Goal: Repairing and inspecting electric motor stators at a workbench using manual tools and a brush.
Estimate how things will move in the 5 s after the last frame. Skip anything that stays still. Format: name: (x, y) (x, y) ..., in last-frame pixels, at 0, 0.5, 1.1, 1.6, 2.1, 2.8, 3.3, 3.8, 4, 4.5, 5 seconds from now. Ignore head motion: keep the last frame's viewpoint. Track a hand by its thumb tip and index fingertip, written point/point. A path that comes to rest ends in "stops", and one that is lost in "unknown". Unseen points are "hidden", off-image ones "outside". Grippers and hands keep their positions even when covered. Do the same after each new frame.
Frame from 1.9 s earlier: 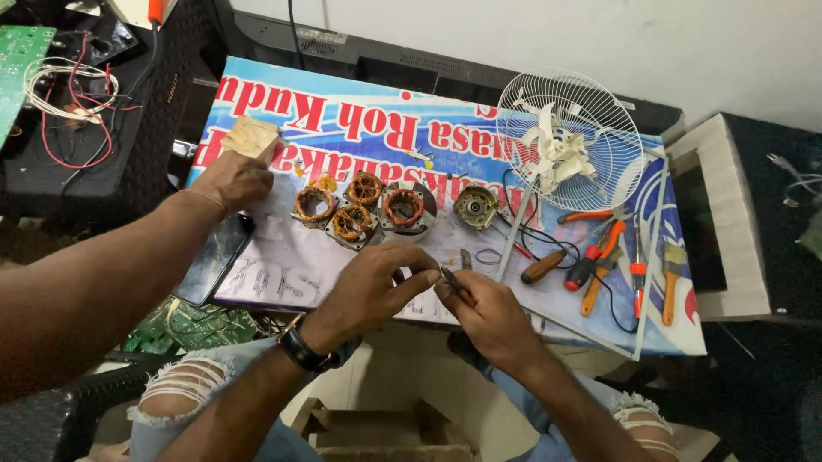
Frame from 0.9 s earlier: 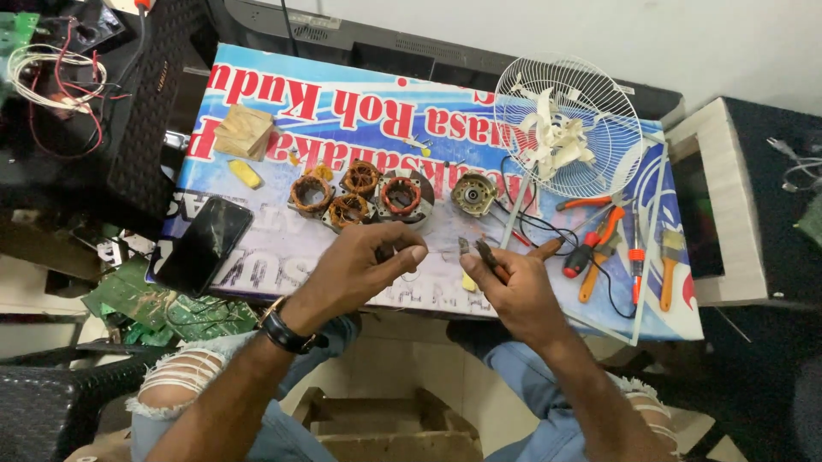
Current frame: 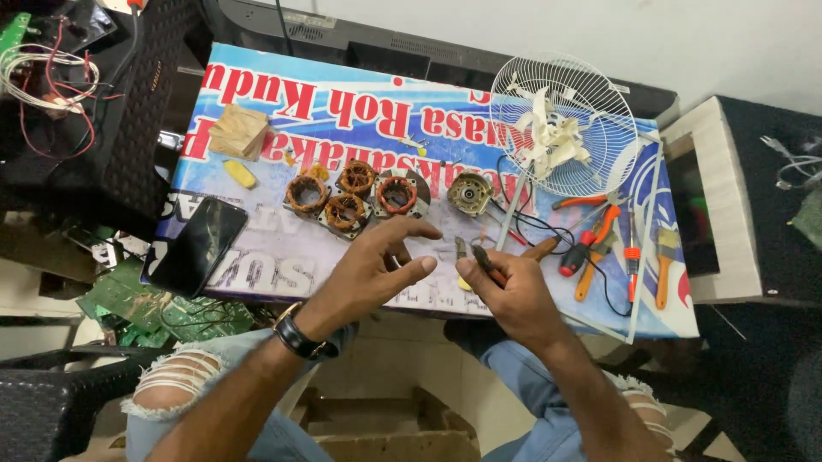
small orange-handled cutting pliers: (488, 266) (490, 262) (479, 260) (465, 263) (474, 262) (478, 251) (457, 268) (426, 277) (409, 292) (382, 285) (302, 226)
left hand: (436, 260)/(440, 229) (434, 261)/(443, 251) (427, 261)/(433, 258) (422, 261)/(425, 260) (424, 262)/(429, 262) (419, 258)/(424, 256) (382, 218)/(395, 213) (418, 259)/(437, 285) (442, 319)/(419, 308) (428, 275)/(426, 292) (370, 215)/(382, 234)
right hand: (460, 262)/(476, 292) (473, 257)/(491, 289) (463, 252)/(498, 283) (461, 250)/(456, 257) (465, 248)/(496, 286) (472, 237)/(475, 266) (461, 252)/(462, 256) (449, 261)/(422, 235) (445, 264)/(420, 244) (441, 258)/(433, 224) (438, 279)/(429, 263)

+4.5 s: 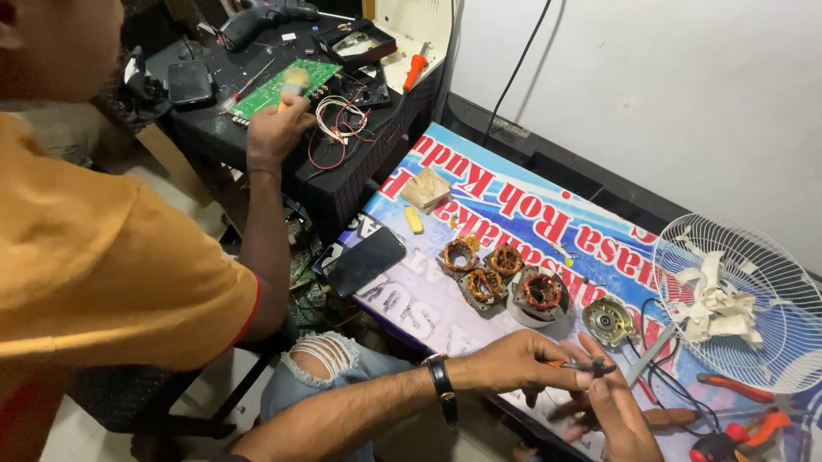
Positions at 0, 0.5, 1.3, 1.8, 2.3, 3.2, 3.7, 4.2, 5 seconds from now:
small orange-handled cutting pliers: (584, 367) (552, 289) (448, 199) (428, 196) (419, 189) (424, 196) stops
left hand: (584, 378)/(571, 394) (552, 303)/(550, 323) (453, 210)/(455, 216) (435, 191)/(444, 205) (444, 200)/(435, 191) (573, 397)/(584, 370) (576, 385)/(577, 377) (567, 333)/(568, 339) (526, 252)/(527, 260)
right hand: (596, 369)/(585, 335) (569, 388)/(560, 368) (586, 390)/(576, 392) (580, 396)/(570, 390) (578, 388)/(570, 392) (573, 390)/(571, 387) (571, 397)/(572, 399) (577, 394)/(570, 394) (701, 414)/(690, 403)

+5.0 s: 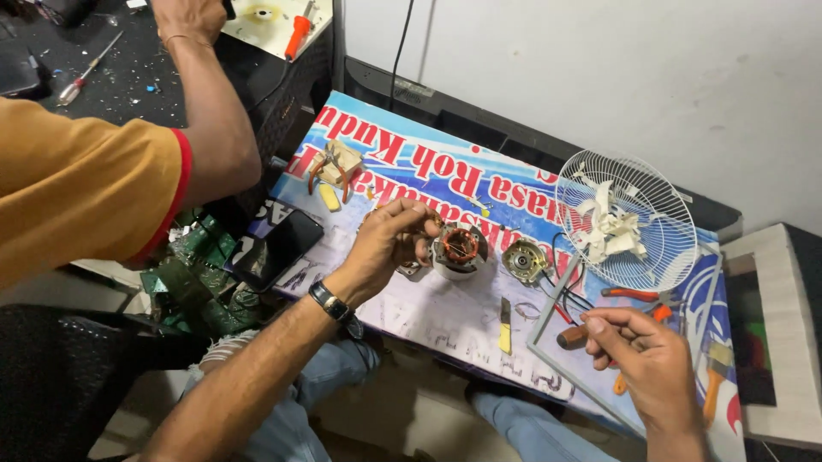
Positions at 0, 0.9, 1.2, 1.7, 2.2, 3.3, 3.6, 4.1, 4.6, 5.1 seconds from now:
motor stator with reddish copper windings: (460, 245) (460, 245) (460, 245) (460, 245) (460, 245) (460, 245) (460, 245) (459, 251) (463, 270) (467, 310)
thin strand of copper wire: (514, 273) (557, 279) (549, 273) (584, 308) hidden hidden hidden hidden hidden hidden
left hand: (424, 207)/(426, 214) (433, 224)/(431, 228) (429, 221)/(430, 224) (445, 243)/(442, 245) (449, 277)/(467, 219) (514, 344)/(505, 338) (498, 334)/(490, 331) (472, 282)/(477, 243) (463, 301)/(479, 252) (464, 340)/(484, 296)
right hand: (593, 323)/(585, 316) (702, 327)/(698, 317) (712, 346)/(703, 323) (798, 382)/(819, 370) (715, 368)/(692, 370) (494, 359)/(491, 360) (493, 353)/(494, 357) (516, 331)/(509, 331) (511, 332)/(509, 332) (512, 338)/(514, 345)

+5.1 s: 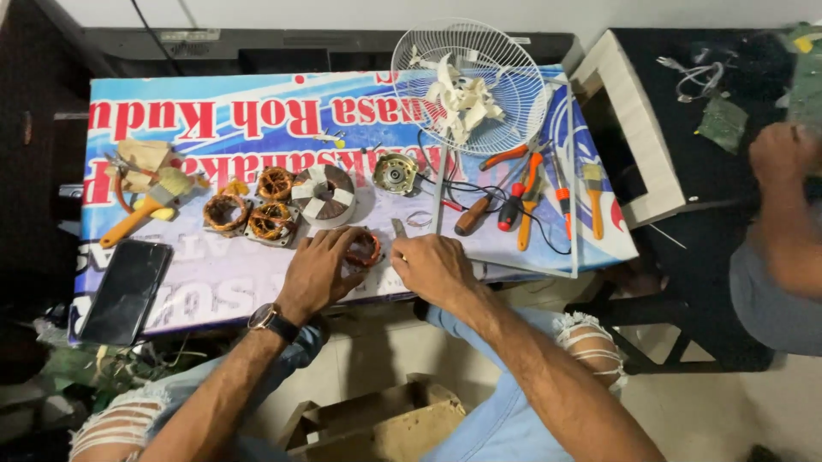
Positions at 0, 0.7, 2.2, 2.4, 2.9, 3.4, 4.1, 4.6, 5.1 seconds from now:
motor stator with reddish copper windings: (361, 249) (360, 255) (357, 251) (358, 250) (356, 242) (328, 186) stops
left hand: (361, 280)/(360, 230) (355, 256)/(349, 249) (350, 254)/(357, 254) (355, 254)/(362, 249) (352, 240)/(352, 242) (321, 173)/(321, 176) (322, 174)/(325, 172) (319, 175)/(323, 165) (321, 184)/(322, 170)
right hand: (395, 258)/(401, 263) (383, 257)/(389, 265) (370, 253)/(378, 262) (371, 251)/(378, 260) (364, 239)/(367, 242) (350, 191)/(352, 192) (335, 160)/(335, 163) (317, 156)/(320, 161) (314, 158)/(315, 161)

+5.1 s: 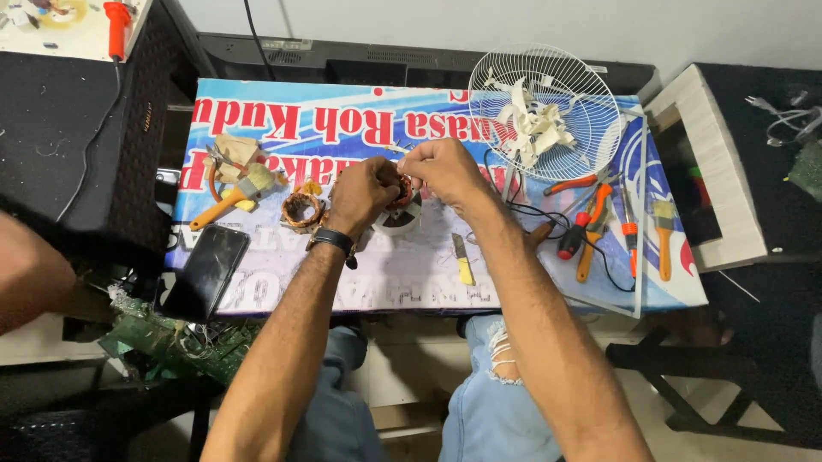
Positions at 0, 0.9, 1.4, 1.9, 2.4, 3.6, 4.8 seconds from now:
right hand: (403, 168)/(402, 170) (425, 166)/(421, 168) (424, 165)/(419, 167) (425, 160)/(421, 164) (429, 159)/(422, 160) (454, 171)/(458, 179) (457, 203)/(451, 205)

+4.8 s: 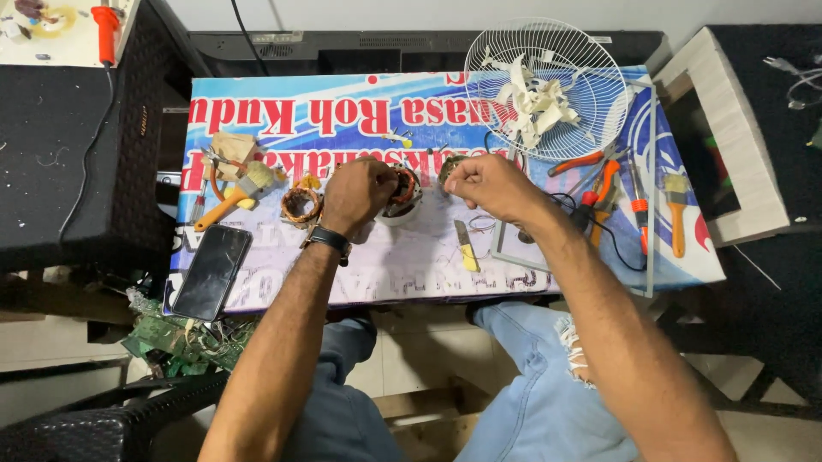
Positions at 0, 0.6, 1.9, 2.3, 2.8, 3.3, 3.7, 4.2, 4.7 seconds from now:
left hand: (392, 186)/(392, 180) (397, 189)/(395, 180) (414, 190)/(409, 181) (425, 191)/(414, 183) (421, 186)/(405, 190) (407, 191)/(407, 186) stops
right hand: (453, 190)/(447, 193) (410, 226)/(406, 231) (435, 194)/(430, 200) (444, 164)/(436, 177) (448, 165)/(445, 171) (462, 158)/(455, 160) (461, 155)/(455, 162) (472, 163)/(469, 168) (408, 230)/(414, 239)

